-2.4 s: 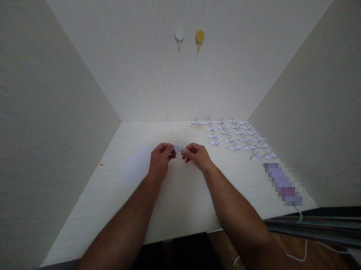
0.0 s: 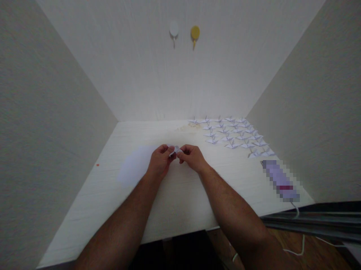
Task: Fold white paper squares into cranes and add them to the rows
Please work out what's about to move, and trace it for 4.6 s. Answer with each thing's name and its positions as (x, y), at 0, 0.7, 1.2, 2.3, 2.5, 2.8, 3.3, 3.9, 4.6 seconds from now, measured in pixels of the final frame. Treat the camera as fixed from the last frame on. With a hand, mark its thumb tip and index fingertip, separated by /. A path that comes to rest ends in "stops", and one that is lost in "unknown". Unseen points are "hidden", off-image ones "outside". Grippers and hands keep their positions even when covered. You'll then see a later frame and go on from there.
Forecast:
left hand: (176, 147)/(171, 150) (169, 146)/(169, 148) (168, 146)/(168, 147) (167, 150)/(165, 148) (167, 150)/(166, 149) (168, 149)/(166, 149) (173, 147)/(171, 153) (168, 141)/(174, 150) (177, 150)/(174, 151)
right hand: (176, 154)/(179, 155) (179, 153)/(180, 155) (180, 153)/(179, 156) (178, 158)/(180, 159) (178, 160)/(180, 160) (178, 161)/(179, 160) (182, 149)/(182, 150) (180, 152)/(182, 153) (181, 150)/(186, 152)

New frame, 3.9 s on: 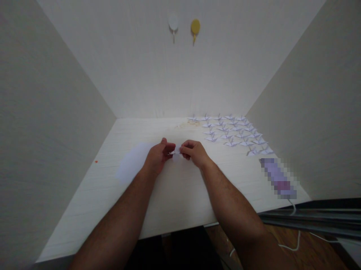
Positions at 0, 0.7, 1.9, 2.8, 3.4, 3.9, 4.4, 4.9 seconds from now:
left hand: (168, 138)/(174, 147) (177, 147)/(173, 148) (177, 147)/(174, 148) (179, 151)/(176, 147) (180, 150)/(176, 147) (180, 150)/(176, 147) (180, 150)/(176, 148) (177, 146)/(173, 148)

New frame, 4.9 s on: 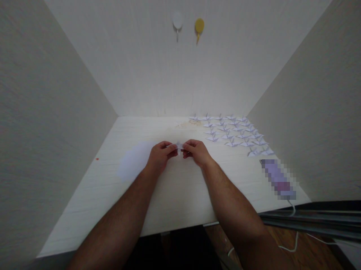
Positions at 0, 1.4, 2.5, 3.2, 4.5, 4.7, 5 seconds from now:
white paper crane: (179, 146) (183, 144) (177, 141) (185, 134) (195, 124) stops
left hand: (178, 145)/(173, 147) (174, 146)/(173, 148) (171, 142)/(169, 145) (173, 142)/(175, 144) (177, 146)/(177, 147) stops
right hand: (182, 146)/(184, 148) (191, 140)/(192, 143) (188, 140)/(188, 141) (190, 135)/(191, 140) (198, 125)/(199, 127) stops

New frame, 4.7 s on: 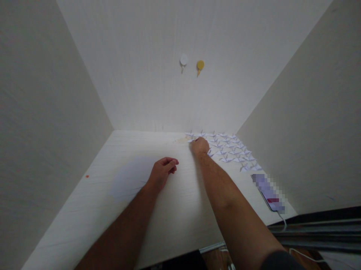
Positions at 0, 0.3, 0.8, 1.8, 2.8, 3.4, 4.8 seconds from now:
pile of white paper squares: (130, 176) (130, 176) (130, 176) (157, 162) (164, 162) (153, 159) (150, 160)
left hand: (177, 161)/(177, 163) (178, 161)/(177, 163) (181, 163)/(179, 167) (154, 177)/(152, 163) (155, 169)/(160, 158) (146, 164)/(147, 157) (150, 170)/(151, 167)
right hand: (195, 142)/(196, 143) (195, 140)/(196, 142) (182, 162)/(182, 165) (182, 159)/(181, 162) stops

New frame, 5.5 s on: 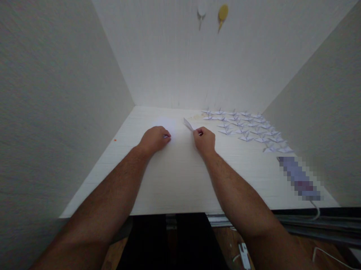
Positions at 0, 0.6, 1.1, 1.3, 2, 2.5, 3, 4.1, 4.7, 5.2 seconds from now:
left hand: (170, 138)/(170, 138) (170, 139)/(175, 137) (169, 137)/(173, 138) (168, 132)/(171, 133) (168, 141)/(168, 138) (165, 139)/(167, 138) (166, 138)/(167, 138) (161, 132)/(162, 134) (153, 132)/(156, 130) (182, 135)/(182, 128)
right hand: (196, 131)/(195, 133) (196, 131)/(195, 133) (193, 131)/(192, 133) (193, 131)/(192, 133) (193, 131)/(193, 134) (193, 132)/(193, 134) (193, 132)/(193, 134) (193, 132)/(193, 134) (194, 132)/(193, 134) (200, 124)/(199, 126)

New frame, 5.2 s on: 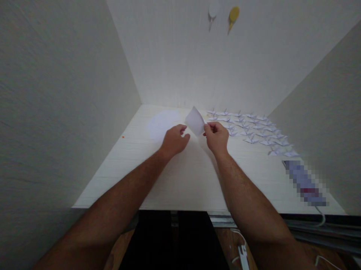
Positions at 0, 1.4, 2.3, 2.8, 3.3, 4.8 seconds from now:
white paper square: (195, 121) (208, 139) (208, 140) (201, 135) (206, 140) (207, 144)
left hand: (188, 134)/(187, 127) (202, 140)/(200, 139) (203, 143)/(204, 140) (202, 141)/(202, 133) unknown
right hand: (206, 124)/(205, 125) (215, 129)/(218, 135) (217, 131)/(216, 127) (215, 136)/(214, 133) (216, 132)/(217, 133) (206, 135)/(209, 135)

